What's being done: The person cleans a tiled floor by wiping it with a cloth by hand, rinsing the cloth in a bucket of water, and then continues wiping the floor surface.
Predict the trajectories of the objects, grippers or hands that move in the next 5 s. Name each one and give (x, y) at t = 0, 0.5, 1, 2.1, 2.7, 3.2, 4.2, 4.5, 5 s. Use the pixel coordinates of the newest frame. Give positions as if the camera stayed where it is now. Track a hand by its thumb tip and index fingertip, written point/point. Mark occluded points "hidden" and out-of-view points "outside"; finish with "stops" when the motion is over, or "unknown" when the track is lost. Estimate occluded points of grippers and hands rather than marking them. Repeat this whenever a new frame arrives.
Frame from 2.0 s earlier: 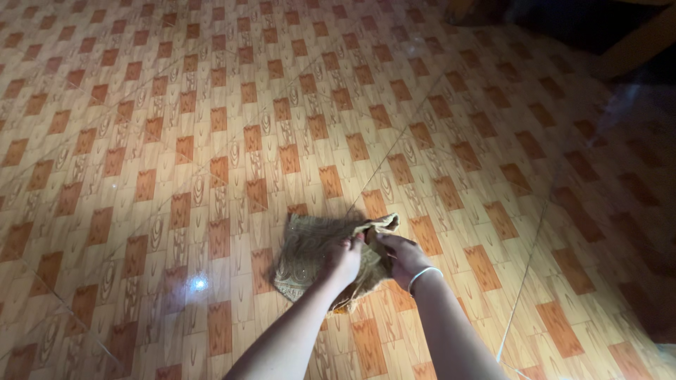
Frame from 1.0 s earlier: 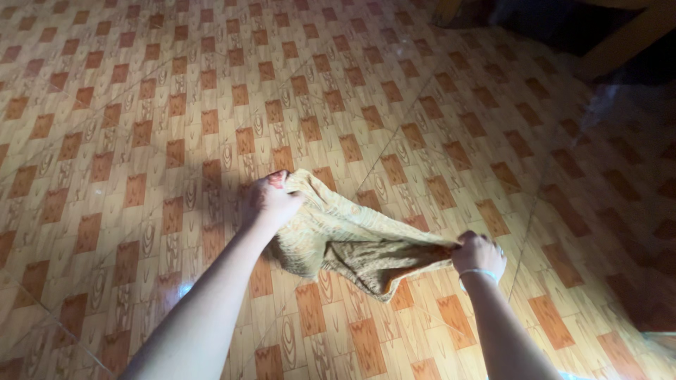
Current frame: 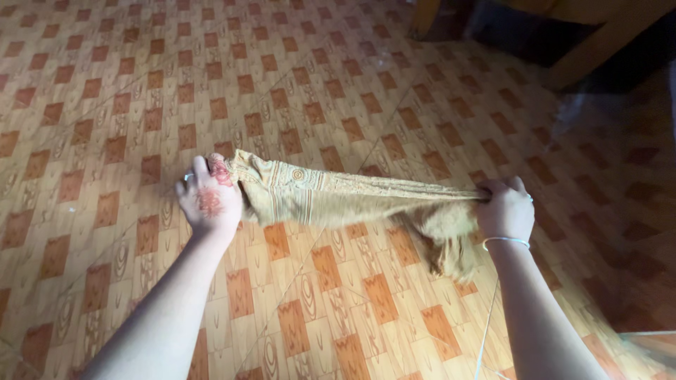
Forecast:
tan patterned cleaning cloth: (359, 204) (342, 263) (341, 266) (278, 252) (482, 214) (564, 337) (249, 261) (223, 297) (336, 273)
left hand: (223, 178)/(219, 175) (212, 277)/(201, 272) (219, 278)/(210, 274) (238, 246)/(207, 227) (305, 231)/(282, 206) (303, 236)/(280, 212) (248, 244)/(232, 220) (226, 282)/(199, 256) (278, 289)/(276, 256)
right hand: (481, 193)/(479, 185) (451, 264)/(458, 259) (463, 230)/(466, 230) (269, 277)/(262, 245) (469, 213)/(490, 197) (546, 321)/(586, 322) (222, 311)/(228, 267) (214, 358)/(214, 327) (338, 318)/(329, 282)

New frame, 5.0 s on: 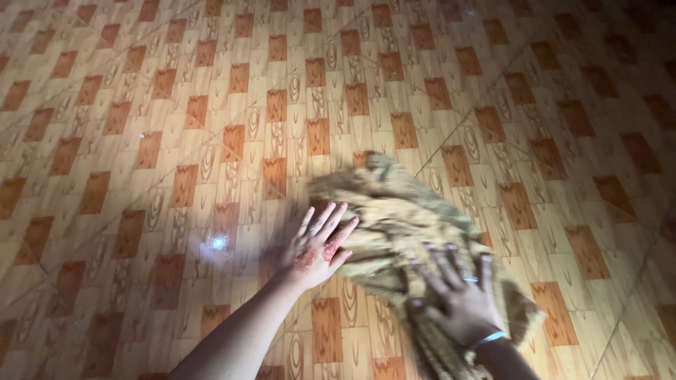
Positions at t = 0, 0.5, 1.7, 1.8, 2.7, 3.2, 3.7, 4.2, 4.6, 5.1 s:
tan patterned cleaning cloth: (425, 253) (551, 255) (220, 242) (229, 234) outside (253, 279) outside outside outside outside
left hand: (351, 253)/(356, 217) (334, 249)/(320, 213) (184, 347)/(133, 333) (184, 346)/(132, 326) outside outside outside outside outside outside
right hand: (416, 304)/(415, 262) (505, 251)/(545, 230) (206, 272)/(209, 234) (211, 255)/(224, 217) outside (239, 309)/(254, 264) outside outside outside outside

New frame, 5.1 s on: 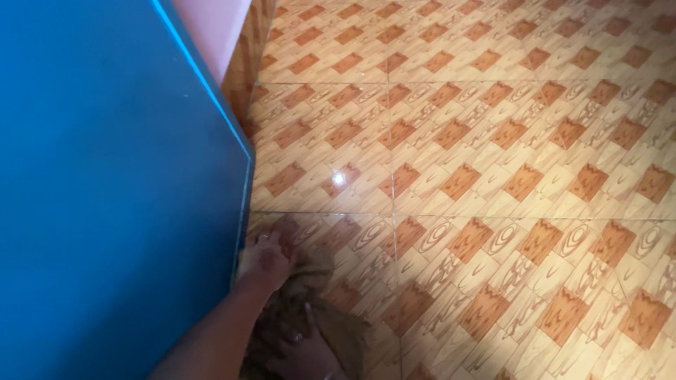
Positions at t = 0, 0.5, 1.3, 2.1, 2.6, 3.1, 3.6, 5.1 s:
tan patterned cleaning cloth: (304, 315) (385, 182) (525, 185) (426, 193) (478, 188) (558, 227) (580, 256) (549, 301)
left hand: (296, 250)/(277, 234) (387, 173)/(375, 148) (533, 181)/(531, 163) (412, 205)/(400, 185) (481, 195)/(483, 163) (573, 238)/(576, 206) (595, 271)/(605, 238) (556, 307)/(549, 269)
right hand: (271, 372)/(254, 348) (381, 206)/(384, 182) (516, 201)/(531, 185) (430, 218)/(429, 198) (482, 215)/(481, 193) (559, 258)/(571, 240) (558, 273)/(594, 267) (552, 337)/(557, 308)

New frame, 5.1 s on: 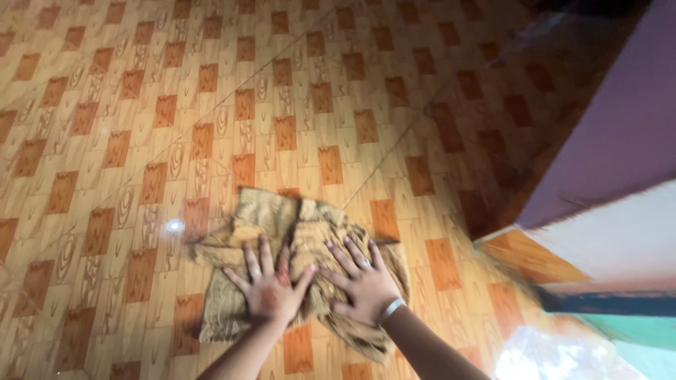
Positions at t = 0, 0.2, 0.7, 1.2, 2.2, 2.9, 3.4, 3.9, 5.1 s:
tan patterned cleaning cloth: (306, 269) (343, 296) (312, 255) (328, 174) (330, 217) (210, 232) (267, 252) (274, 254) outside
left hand: (316, 270)/(286, 236) (355, 309)/(331, 267) (327, 244)/(289, 213) (341, 161)/(303, 145) (337, 218)/(325, 181) (214, 235)/(168, 216) (275, 254)/(229, 248) (283, 254)/(241, 255) outside
right hand: (330, 304)/(320, 267) (365, 334)/(358, 296) (329, 274)/(331, 235) (347, 183)/(343, 152) (335, 245)/(348, 212) (234, 252)/(217, 217) (304, 252)/(287, 231) (299, 247)/(270, 228) outside

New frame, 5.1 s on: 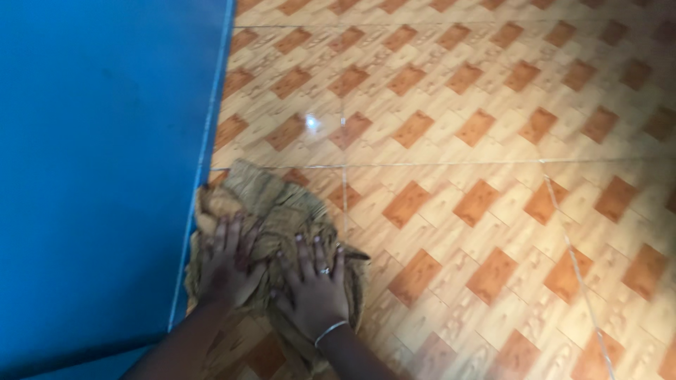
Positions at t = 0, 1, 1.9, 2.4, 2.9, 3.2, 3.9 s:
tan patterned cleaning cloth: (277, 259) (513, 248) (560, 275) (628, 358) outside outside outside
left hand: (264, 264)/(257, 221) (516, 259)/(506, 212) (572, 271)/(565, 225) (637, 361)/(627, 302) outside outside outside
right hand: (273, 293)/(282, 249) (536, 286)/(545, 251) (567, 317)/(598, 288) outside outside outside outside

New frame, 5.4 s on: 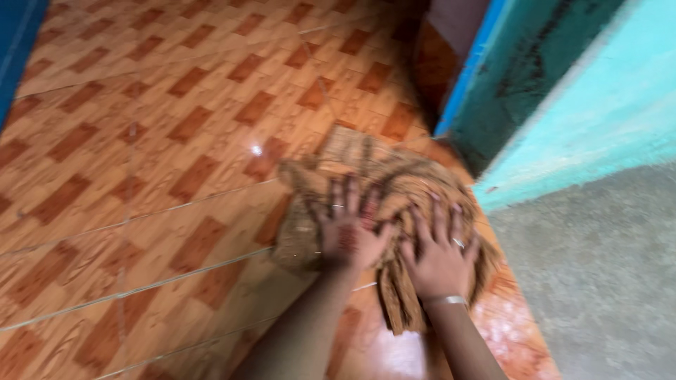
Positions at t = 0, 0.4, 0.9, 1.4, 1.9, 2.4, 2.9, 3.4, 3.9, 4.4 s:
tan patterned cleaning cloth: (389, 220) (373, 246) (183, 194) (61, 264) outside outside (130, 310) (350, 297) (267, 248) (34, 361)
left hand: (392, 221)/(373, 182) (365, 249)/(376, 205) (177, 186)/(165, 151) (60, 247)/(22, 226) outside outside (136, 306)/(103, 269) (348, 321)/(334, 270) (254, 249)/(238, 205) (16, 378)/outside
right hand: (404, 240)/(416, 205) (366, 266)/(398, 243) (181, 206)/(197, 171) (52, 285)/(60, 242) outside outside (153, 333)/(149, 286) (380, 323)/(387, 283) (282, 257)/(294, 221) (40, 379)/(35, 335)

